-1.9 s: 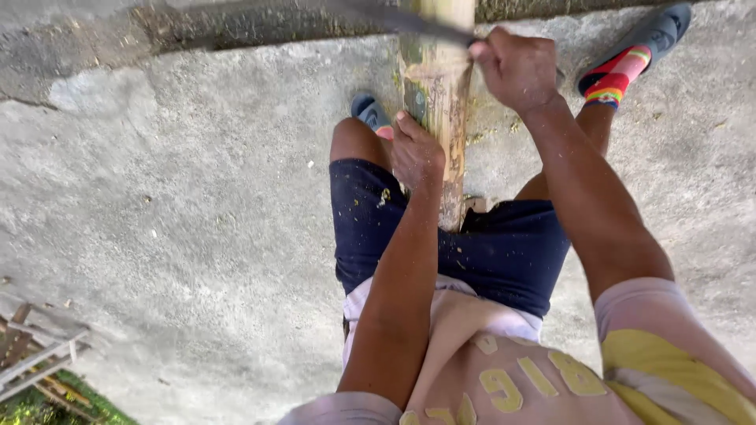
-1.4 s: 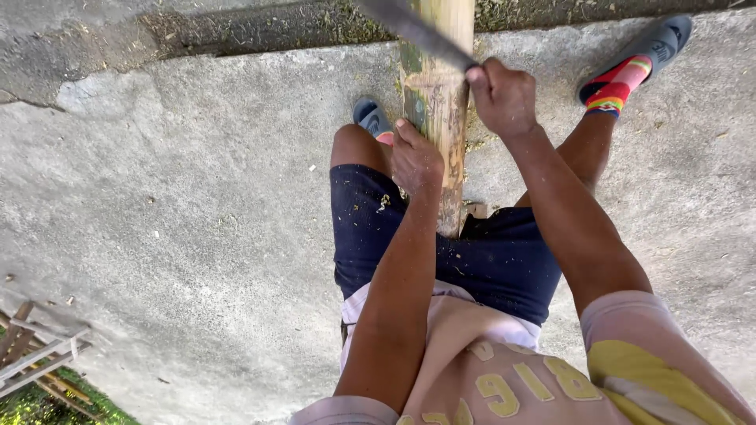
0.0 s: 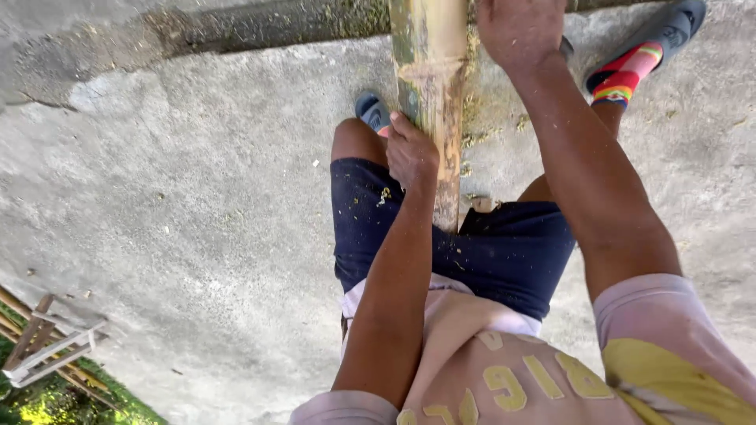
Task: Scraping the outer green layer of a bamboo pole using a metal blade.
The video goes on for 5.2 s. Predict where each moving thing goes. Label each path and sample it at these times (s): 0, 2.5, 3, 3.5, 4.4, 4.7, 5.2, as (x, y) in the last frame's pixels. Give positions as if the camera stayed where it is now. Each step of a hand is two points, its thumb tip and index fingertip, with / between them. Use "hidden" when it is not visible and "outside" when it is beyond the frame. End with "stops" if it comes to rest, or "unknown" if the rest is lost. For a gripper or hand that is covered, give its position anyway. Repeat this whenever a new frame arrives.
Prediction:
metal machete with dark handle: hidden hidden hidden (414, 80) (512, 32) (482, 74) (482, 103)
thick bamboo pole: (432, 100) (437, 97) (441, 94) (436, 106) (437, 106) (436, 110) (446, 109)
left hand: (392, 113)/(402, 120) (397, 109)/(407, 113) (400, 107)/(409, 114) (397, 109)/(407, 118) (396, 117)/(404, 120) (402, 130)/(405, 133) (406, 123)/(418, 127)

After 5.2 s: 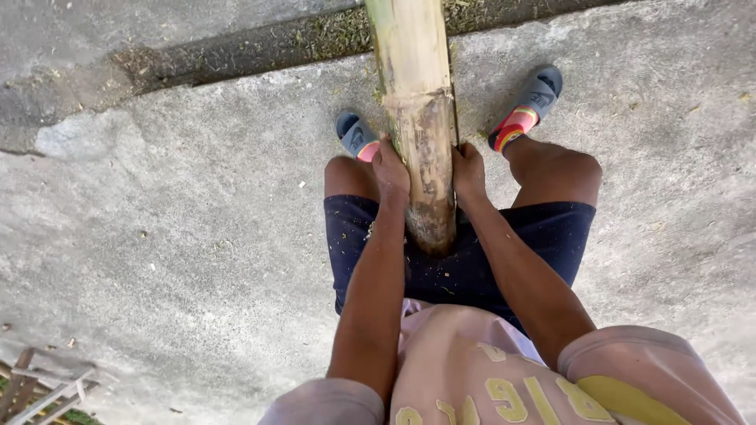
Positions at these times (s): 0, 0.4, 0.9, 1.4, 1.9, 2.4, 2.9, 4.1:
metal machete with dark handle: (455, 112) (431, 110) (435, 154) (422, 134) (407, 35) (425, 139) (436, 159) (444, 161)
thick bamboo pole: (421, 122) (424, 93) stops
left hand: (382, 139)/(395, 141) (392, 124)/(373, 95) (380, 150)/(363, 149) (349, 128)/(340, 126) (335, 47)/(321, 54) (359, 145)/(350, 145) (367, 155)/(364, 156) (375, 154)/(370, 157)
right hand: (451, 151)/(449, 159) (475, 129)/(483, 123) (473, 143)/(488, 149) (468, 127)/(482, 123) (460, 46)/(471, 41) (470, 123)/(479, 126) (482, 145)/(487, 142) (491, 141)/(496, 140)

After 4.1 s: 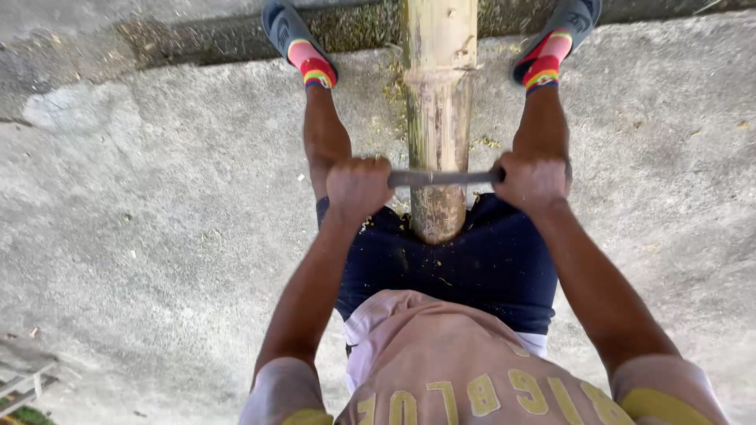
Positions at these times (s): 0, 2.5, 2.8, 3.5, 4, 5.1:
metal machete with dark handle: (449, 178) (449, 152) (446, 131) (438, 77) (433, 198) (425, 148)
left hand: (381, 168)/(376, 171) (383, 142)/(374, 150) unknown
right hand: (497, 161)/(502, 160) (511, 142)/(529, 149) unknown

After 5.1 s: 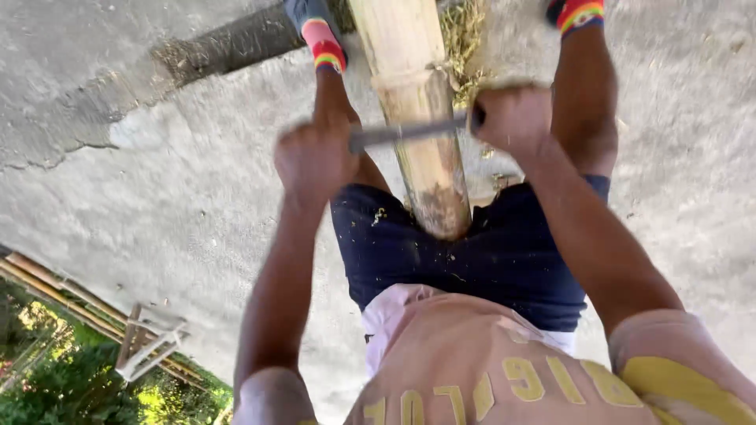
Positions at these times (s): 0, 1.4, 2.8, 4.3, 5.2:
metal machete with dark handle: (416, 130) (430, 164) (395, 76) (423, 157) (434, 182)
left hand: (347, 145)/(333, 130) (354, 163)/(344, 153) (308, 79)/(300, 78) (347, 164)/(341, 164) (359, 192)/(356, 194)
right hand: (481, 113)/(487, 119) (478, 133)/(485, 131) (463, 66)/(470, 63) (482, 127)/(492, 128) (496, 168)/(498, 168)

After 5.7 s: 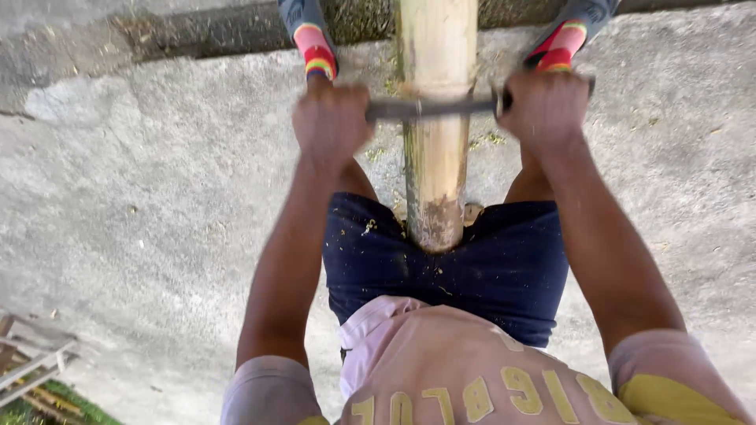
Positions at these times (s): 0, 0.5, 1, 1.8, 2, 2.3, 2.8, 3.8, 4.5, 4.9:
metal machete with dark handle: (439, 107) (452, 29) (456, 120) (455, 153) (452, 34) (450, 193) (433, 69) (468, 65) (487, 79) (499, 88)
thick bamboo pole: (437, 125) (437, 125) (437, 125) (437, 125) (437, 125) (437, 125) (437, 125) (437, 125) (438, 126) (437, 153)
left hand: (360, 108)/(353, 109) (371, 44)/(365, 38) (379, 120)/(368, 123) (384, 147)/(375, 157) (373, 60)/(363, 54) (385, 170)/(374, 186) (351, 72)/(350, 65) (418, 140)/(371, 97) (464, 184)/(400, 151) (447, 175)/(415, 139)
right hand: (512, 91)/(517, 95) (537, 49)/(542, 44) (528, 108)/(539, 111) (523, 136)/(538, 129) unknown

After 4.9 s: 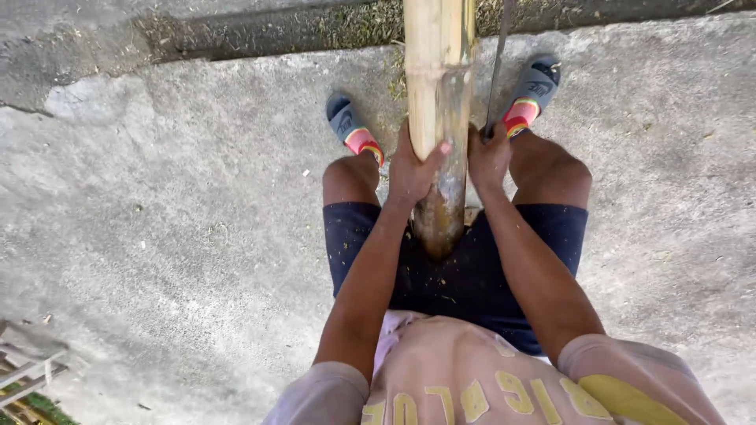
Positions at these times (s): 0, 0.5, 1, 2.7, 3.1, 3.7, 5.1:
metal machete with dark handle: (499, 65) (443, 94) (433, 109) (443, 139) (439, 20) (433, 4) (426, 14)
thick bamboo pole: (438, 112) (432, 72) stops
left hand: (448, 141)/(415, 110) (383, 107)/(370, 77) (358, 116)/(351, 111) (366, 134)/(361, 136) (356, 27)/(350, 19) unknown
right hand: (470, 126)/(477, 133) (490, 95)/(509, 83) (495, 99)/(506, 97) (505, 130)/(513, 131) unknown

